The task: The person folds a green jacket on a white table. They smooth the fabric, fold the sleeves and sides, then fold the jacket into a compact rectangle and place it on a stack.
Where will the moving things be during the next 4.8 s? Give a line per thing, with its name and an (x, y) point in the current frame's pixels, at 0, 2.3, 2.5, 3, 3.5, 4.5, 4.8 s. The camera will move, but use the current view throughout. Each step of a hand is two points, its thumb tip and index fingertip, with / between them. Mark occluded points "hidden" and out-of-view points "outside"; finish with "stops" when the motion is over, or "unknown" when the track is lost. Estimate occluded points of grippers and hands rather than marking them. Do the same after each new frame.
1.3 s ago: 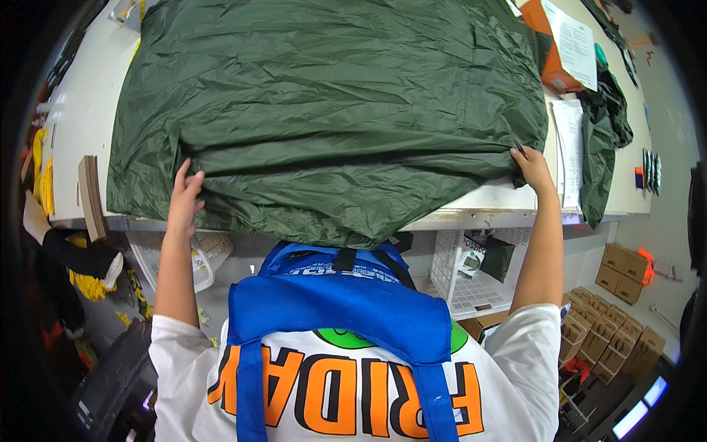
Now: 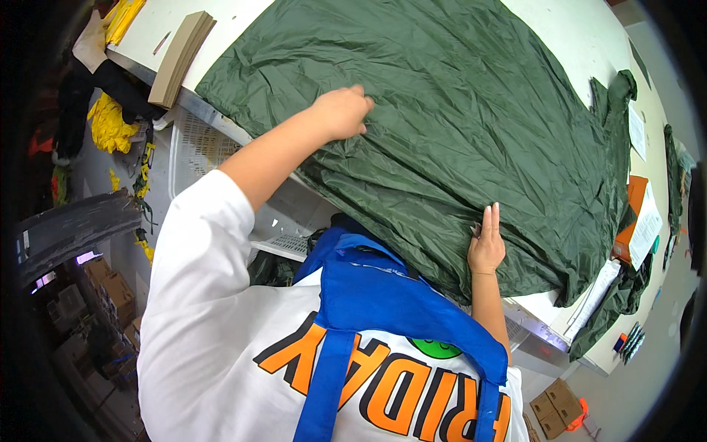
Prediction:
green jacket: (425, 144) (432, 128) (428, 127) (494, 161) (496, 173) (459, 141) (440, 138)
left hand: (364, 127)/(366, 104) (403, 121)/(415, 94) (390, 139)/(401, 110) (416, 63)/(414, 38) (567, 180)/(578, 162) (403, 57)/(385, 46) (429, 55)/(420, 53)
right hand: (482, 230)/(488, 208) (548, 225)/(552, 225) (542, 236)/(548, 234) (602, 242)/(604, 242) (614, 141)/(613, 144) (554, 242)/(564, 223) (556, 141)/(570, 133)

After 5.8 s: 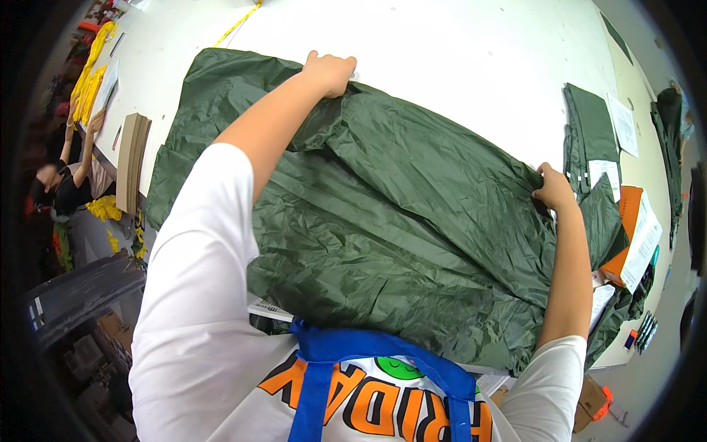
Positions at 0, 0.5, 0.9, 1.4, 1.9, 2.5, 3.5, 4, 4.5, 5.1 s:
green jacket: (365, 215) (324, 261) (379, 292) (378, 270) (319, 250) (440, 342) (480, 285) (482, 290) (496, 301) (522, 341)
left hand: (334, 90)/(346, 71) (238, 271)/(232, 271) (286, 272)/(284, 242) (296, 256)/(298, 225) (202, 230)/(186, 230) outside/(522, 441) (407, 210)/(395, 194) (397, 252)/(420, 212) (511, 246)/(516, 212) (585, 307)/(575, 304)
right hand: (538, 190)/(539, 175) (481, 363)/(479, 358) (512, 333)/(518, 321) (559, 304)/(566, 287) (392, 305)/(405, 280) (361, 310)/(374, 291) (332, 327)/(337, 305) (526, 334)/(531, 334) (519, 351)/(518, 341) (504, 364)/(505, 349)

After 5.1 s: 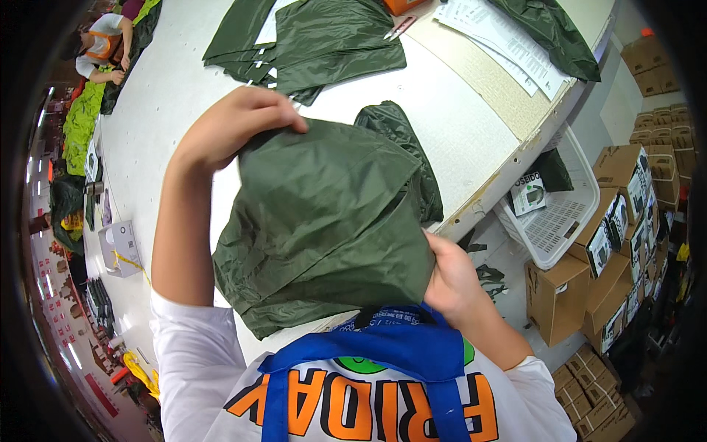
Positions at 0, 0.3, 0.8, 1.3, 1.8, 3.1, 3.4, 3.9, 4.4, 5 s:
green jacket: (331, 221) (358, 206) (336, 224) (309, 242) (338, 207) (290, 248) (323, 219) (368, 171) (355, 169) (328, 198)
left hand: (296, 114)/(300, 128) (386, 104)/(357, 111) (324, 119)/(316, 90) (282, 325)/(250, 316) (215, 267)/(203, 255) (244, 296)/(241, 283) (225, 324)/(232, 219) (363, 233)/(324, 197) (357, 250)/(305, 224) (272, 253)/(274, 235)
right hand: (422, 224)/(394, 218) (428, 213)/(414, 215) (389, 163)/(393, 168) (407, 132)/(419, 132) (432, 112)/(441, 118) (291, 218)/(294, 180) (337, 188)/(315, 189) (418, 236)/(410, 229) (418, 128)/(418, 137) (388, 177)/(385, 176)

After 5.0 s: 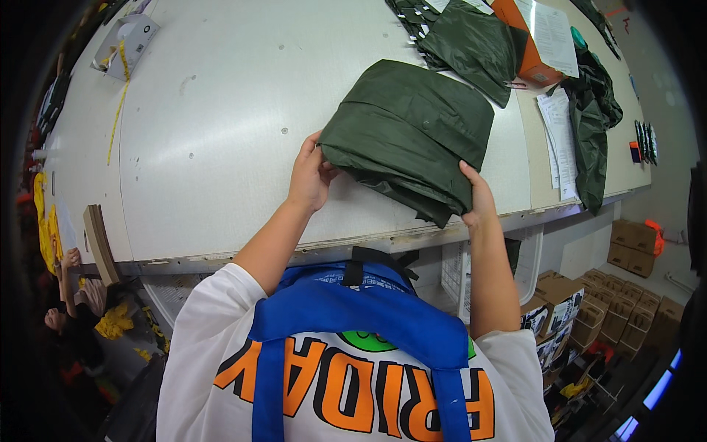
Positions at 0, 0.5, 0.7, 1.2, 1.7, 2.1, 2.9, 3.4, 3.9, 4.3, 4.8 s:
green jacket: (411, 138) (390, 145) (389, 146) (380, 167) (353, 168) (338, 215) (438, 189) (443, 183) (436, 174) stops
green pouch with white card: outside outside outside outside outside outside outside (340, 42) (275, 136) (268, 155) (260, 156)
left hand: (322, 141)/(331, 130) (373, 192)/(348, 169) (369, 191)/(347, 171) (375, 203)/(374, 192) (373, 197)/(384, 199) (282, 154)/(271, 138) (413, 23)/(405, 30) (299, 123)/(293, 118) (294, 190)/(271, 179) (293, 204)/(264, 187) (284, 196)/(269, 174)
right hand: (463, 160)/(450, 159) (482, 155)/(515, 152) (460, 125)/(459, 130) (434, 170)/(430, 153) (373, 241)/(397, 175) (408, 246)/(388, 195) (459, 240)/(478, 204) (463, 233)/(484, 200) (458, 220)/(476, 186) stops

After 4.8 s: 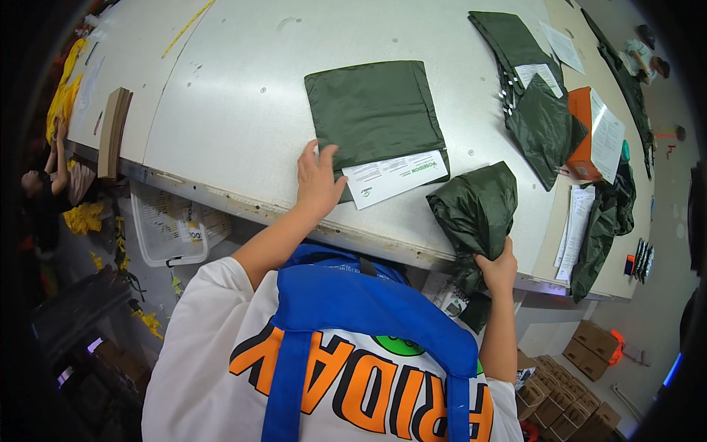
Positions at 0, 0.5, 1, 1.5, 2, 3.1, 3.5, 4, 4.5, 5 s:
green jacket: (477, 215) (477, 216) (476, 215) (389, 210) (432, 220) (431, 210) (429, 199) (399, 199) (401, 205) (403, 197)
green pouch with white card: (376, 127) (390, 114) (394, 126) (402, 118) (399, 123) (454, 120) (460, 107) (396, 122) (404, 126) (400, 116)
left hand: (339, 172)/(338, 145) (348, 154)/(336, 131) (349, 168)/(362, 159) (348, 158)/(380, 142) (390, 209)/(410, 194) (383, 196)/(393, 153) (389, 186)/(410, 149) (392, 193)/(395, 165) (397, 204)/(379, 159) (386, 203)/(383, 164)
right hand: (479, 256)/(503, 236) (478, 255)/(505, 235) (480, 256)/(503, 235) (442, 241)/(443, 204) (443, 216)/(456, 198) (454, 187)/(463, 172) (459, 173)/(466, 161) (435, 171)/(441, 165) (414, 168)/(424, 142) (398, 151)/(397, 133)

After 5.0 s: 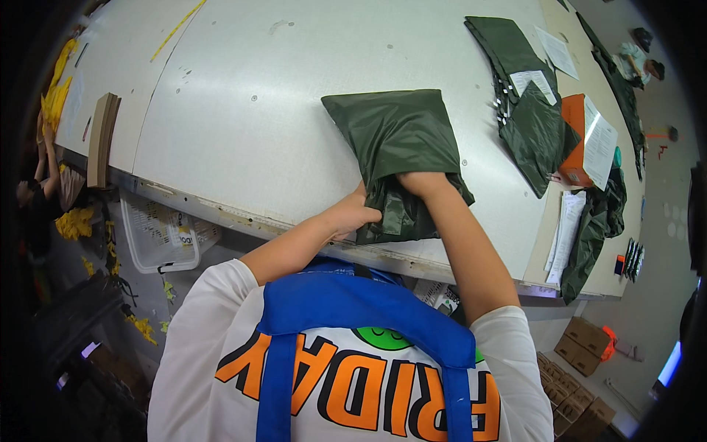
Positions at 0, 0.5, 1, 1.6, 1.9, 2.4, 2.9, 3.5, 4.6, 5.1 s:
green jacket: (398, 210) (387, 209) (384, 214) (377, 227) (367, 252) (384, 183) (386, 203) (405, 214) (398, 229) (410, 219)
green pouch with white card: (400, 138) (389, 139) (393, 145) (382, 159) (375, 186) (440, 199) (418, 244) (432, 251) stops
left hand: (381, 217)/(377, 175) (359, 216)/(352, 173) (364, 209)/(358, 172) (344, 218)/(343, 188) (331, 238)/(331, 206) (368, 154)/(370, 149) (383, 223)/(369, 177) (395, 196)/(392, 188) (399, 207)/(405, 212) (395, 205)/(393, 196)
right hand: (393, 164)/(392, 145) (391, 159)/(399, 134) (396, 169)/(411, 147) (425, 220)/(432, 205) (411, 247)/(416, 233) (402, 241)/(396, 242) (414, 175)/(426, 157) (427, 213)/(438, 183) (428, 216)/(433, 186) (445, 204)/(442, 177)

